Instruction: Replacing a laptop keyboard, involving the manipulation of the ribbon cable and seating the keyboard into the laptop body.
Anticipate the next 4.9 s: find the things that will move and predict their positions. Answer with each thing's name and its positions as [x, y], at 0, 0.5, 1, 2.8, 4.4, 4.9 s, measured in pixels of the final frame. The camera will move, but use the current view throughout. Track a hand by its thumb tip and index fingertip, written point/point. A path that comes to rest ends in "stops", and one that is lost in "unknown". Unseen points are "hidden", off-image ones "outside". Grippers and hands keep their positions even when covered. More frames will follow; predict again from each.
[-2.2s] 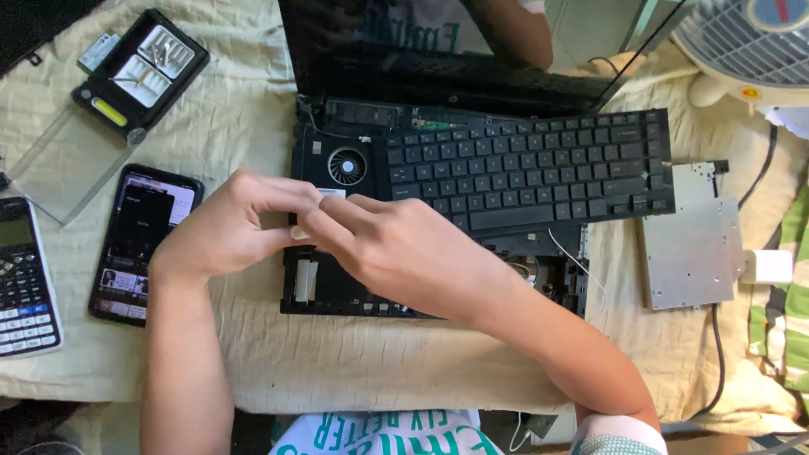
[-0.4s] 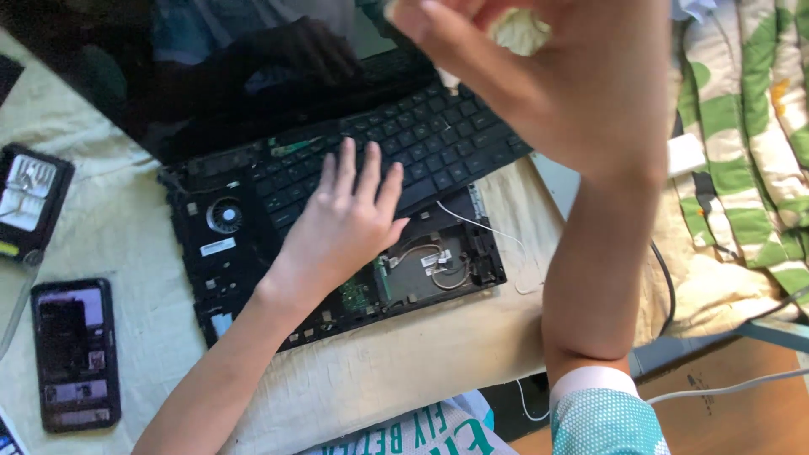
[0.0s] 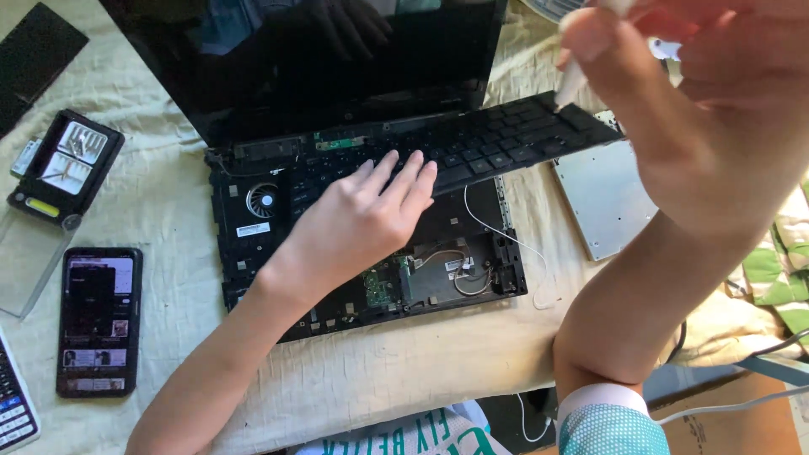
black laptop keyboard with silver back and ribbon cable: [449, 154] [337, 62] [169, 68] [347, 94] [438, 38] [434, 27]
small white screwdriver: [584, 57] [619, 38] [422, 45] hidden hidden hidden
left hand: [417, 196]/[430, 166] [274, 110]/[289, 74] [15, 48]/[74, 136] outside outside outside
right hand: [584, 12]/[627, 25] outside [410, 58]/[400, 50] outside unknown

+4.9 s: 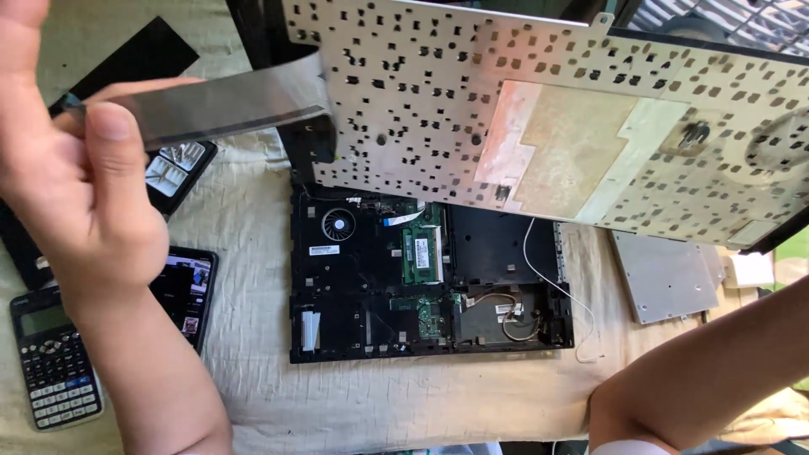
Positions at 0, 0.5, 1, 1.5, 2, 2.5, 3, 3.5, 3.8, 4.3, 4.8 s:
black laptop keyboard with silver back and ribbon cable: [562, 133] [540, 190] [455, 192] [441, 197] [429, 198] stops
small white screwdriver: hidden hidden [614, 138] [542, 99] [418, 172] [419, 177] [413, 180] hidden hidden hidden hidden
left hand: [109, 104]/outside [291, 201]/[279, 160] [267, 179]/[234, 167] [272, 172]/[240, 142] [376, 163]/[361, 152] [391, 150]/[369, 172] [386, 183]/[376, 170] [385, 186]/[376, 169] [384, 182]/[374, 170] [386, 184]/[375, 168] [385, 184]/[369, 171]

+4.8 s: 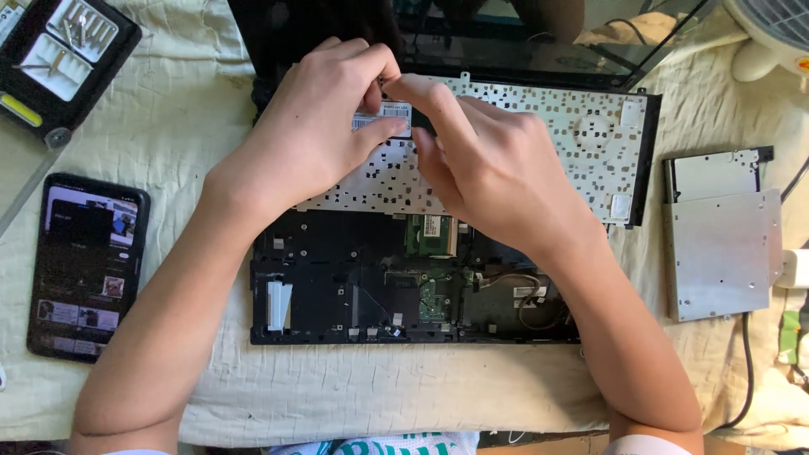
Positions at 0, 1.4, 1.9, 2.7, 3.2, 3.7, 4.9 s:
right hand: [425, 125]/[396, 85] [419, 128]/[415, 122] [410, 130]/[425, 116] [420, 127]/[398, 105] [400, 134]/[412, 141] [403, 151]/[390, 146] [412, 142]/[390, 116]

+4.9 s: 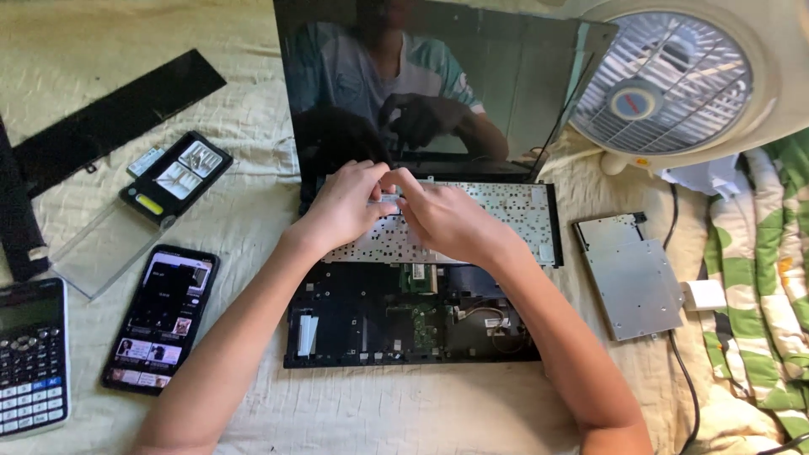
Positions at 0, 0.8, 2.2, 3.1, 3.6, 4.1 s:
left hand: [390, 209]/[384, 197] [388, 209]/[386, 195] [390, 211]/[387, 193] [389, 209]/[386, 195] [400, 230]/[393, 200] [412, 215]/[417, 214]
right hand: [402, 203]/[389, 190] [402, 202]/[394, 193] [402, 203]/[399, 203] [402, 201]/[394, 194] [395, 206]/[400, 168] [410, 204]/[406, 199]

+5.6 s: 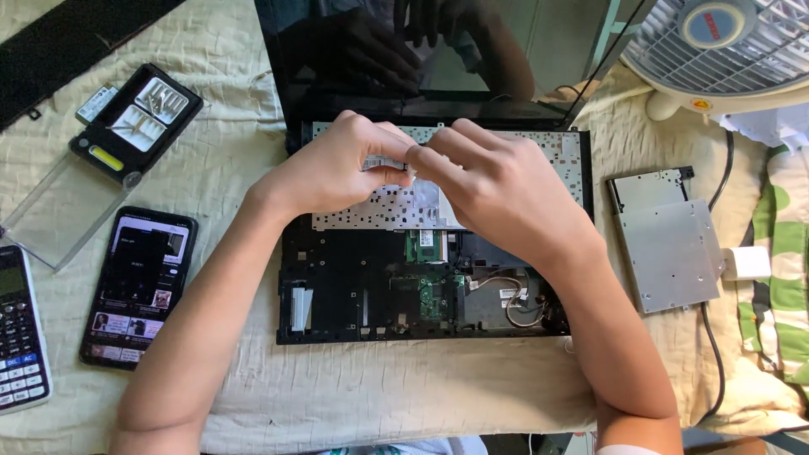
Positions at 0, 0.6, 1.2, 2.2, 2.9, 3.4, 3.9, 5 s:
left hand: [410, 183]/[433, 174] [431, 192]/[426, 164] [423, 182]/[425, 166] [430, 180]/[426, 174] [432, 185]/[425, 171] [425, 180]/[421, 170] [421, 179]/[423, 170] [420, 173]/[409, 178]
right hand: [439, 157]/[419, 157] [444, 168]/[421, 157] [404, 172]/[411, 139] [413, 168]/[439, 159] [454, 150]/[419, 148] [444, 155]/[432, 159] [438, 156]/[426, 157] [419, 157]/[438, 169]

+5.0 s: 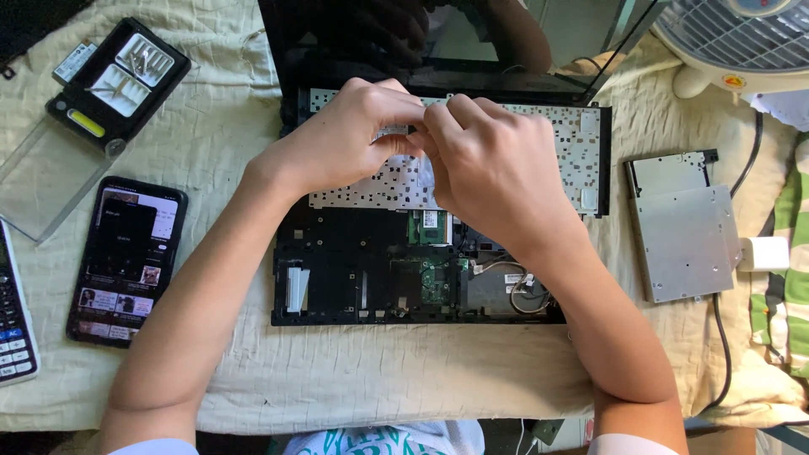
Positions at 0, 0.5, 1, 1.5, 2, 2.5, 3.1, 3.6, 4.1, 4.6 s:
small white screwdriver: hidden hidden [429, 131] [401, 129] [372, 128] [365, 134] [361, 141] [360, 156] [358, 153] [339, 158]
left hand: [429, 148]/[417, 153] [420, 143]/[423, 153] [429, 152]/[429, 158] [440, 148]/[429, 142] [366, 142]/[368, 150] [366, 153]/[342, 159] [363, 155]/[363, 167] [354, 170]/[367, 154] [343, 180]/[349, 155] [350, 183]/[353, 165]
right hand: [428, 130]/[449, 144] [412, 115]/[454, 149] [414, 141]/[442, 125] [416, 122]/[455, 140] [388, 139]/[394, 106] [372, 149]/[379, 118] [368, 160]/[364, 128] [348, 161]/[375, 151] [369, 139]/[373, 146] [395, 146]/[343, 141]

